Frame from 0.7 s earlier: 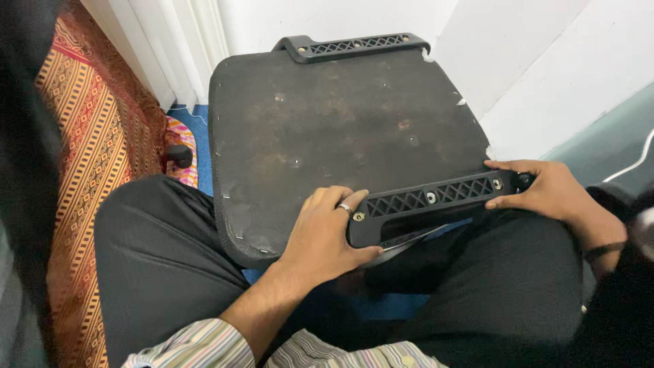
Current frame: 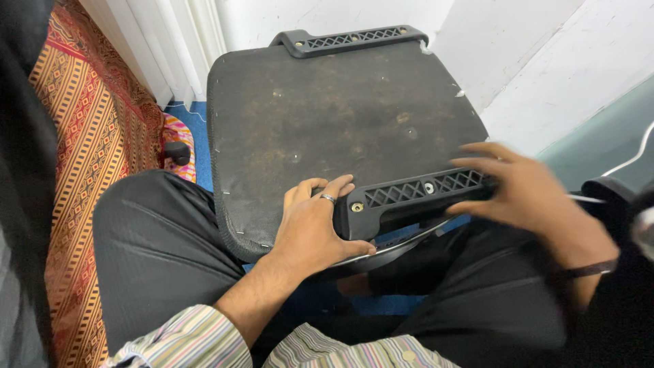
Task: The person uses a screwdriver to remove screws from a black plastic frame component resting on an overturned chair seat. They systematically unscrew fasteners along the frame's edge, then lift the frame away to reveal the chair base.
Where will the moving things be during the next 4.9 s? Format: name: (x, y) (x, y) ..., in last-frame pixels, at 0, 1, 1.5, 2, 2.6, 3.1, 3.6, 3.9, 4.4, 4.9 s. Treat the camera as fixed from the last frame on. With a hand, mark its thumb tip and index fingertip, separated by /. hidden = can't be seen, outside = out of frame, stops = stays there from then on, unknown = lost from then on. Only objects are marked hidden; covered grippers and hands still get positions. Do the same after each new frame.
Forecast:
black-handled screwdriver: hidden hidden hidden (524, 176) (524, 173) (524, 169) (521, 178) (520, 177) (517, 175) (604, 162)
left hand: (370, 253)/(347, 174) (371, 251)/(348, 183) (382, 250)/(360, 188) (368, 245)/(350, 181) (370, 241)/(351, 182) (363, 235)/(350, 181) (355, 231)/(347, 177) (356, 232)/(348, 177) (358, 232)/(347, 177) (420, 201)/(398, 151)
right hand: (456, 213)/(457, 161) (407, 220)/(385, 182) (436, 205)/(429, 157) (494, 198)/(488, 161) (498, 199)/(490, 170) (494, 193)/(488, 166) (490, 196)/(486, 167) (490, 196)/(484, 168) (491, 197)/(485, 168) (552, 166)/(585, 136)

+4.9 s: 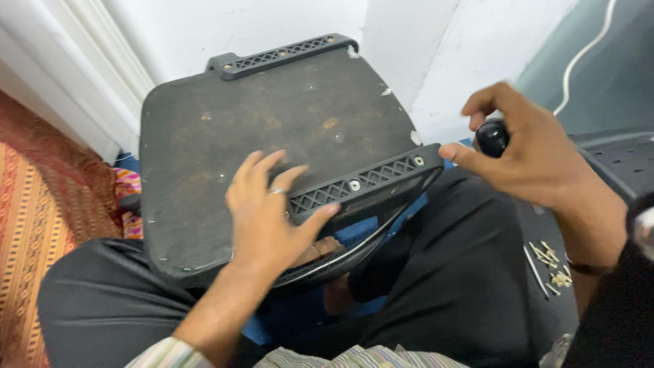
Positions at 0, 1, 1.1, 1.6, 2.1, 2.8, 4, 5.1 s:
black plastic armrest frame: (354, 186) (354, 186) (354, 186) (354, 186) (374, 176) (383, 176) (374, 179) (372, 180)
black-handled screwdriver: (493, 137) (471, 133) (423, 117) (323, 133) (383, 143) (383, 145) (374, 145) (372, 145)
left hand: (334, 214)/(301, 170) (473, 154)/(468, 164) (430, 144)/(427, 158) (317, 153)/(306, 143) (381, 183)/(367, 151) (384, 192)/(366, 155) (386, 194)/(362, 167) (384, 193)/(361, 167)
right hand: (448, 151)/(474, 114) (539, 252)/(536, 241) (543, 251)/(540, 239) (499, 159)/(498, 147) (420, 158)/(421, 150) (419, 169)/(425, 151) (422, 170)/(419, 162) (418, 169)/(424, 166)

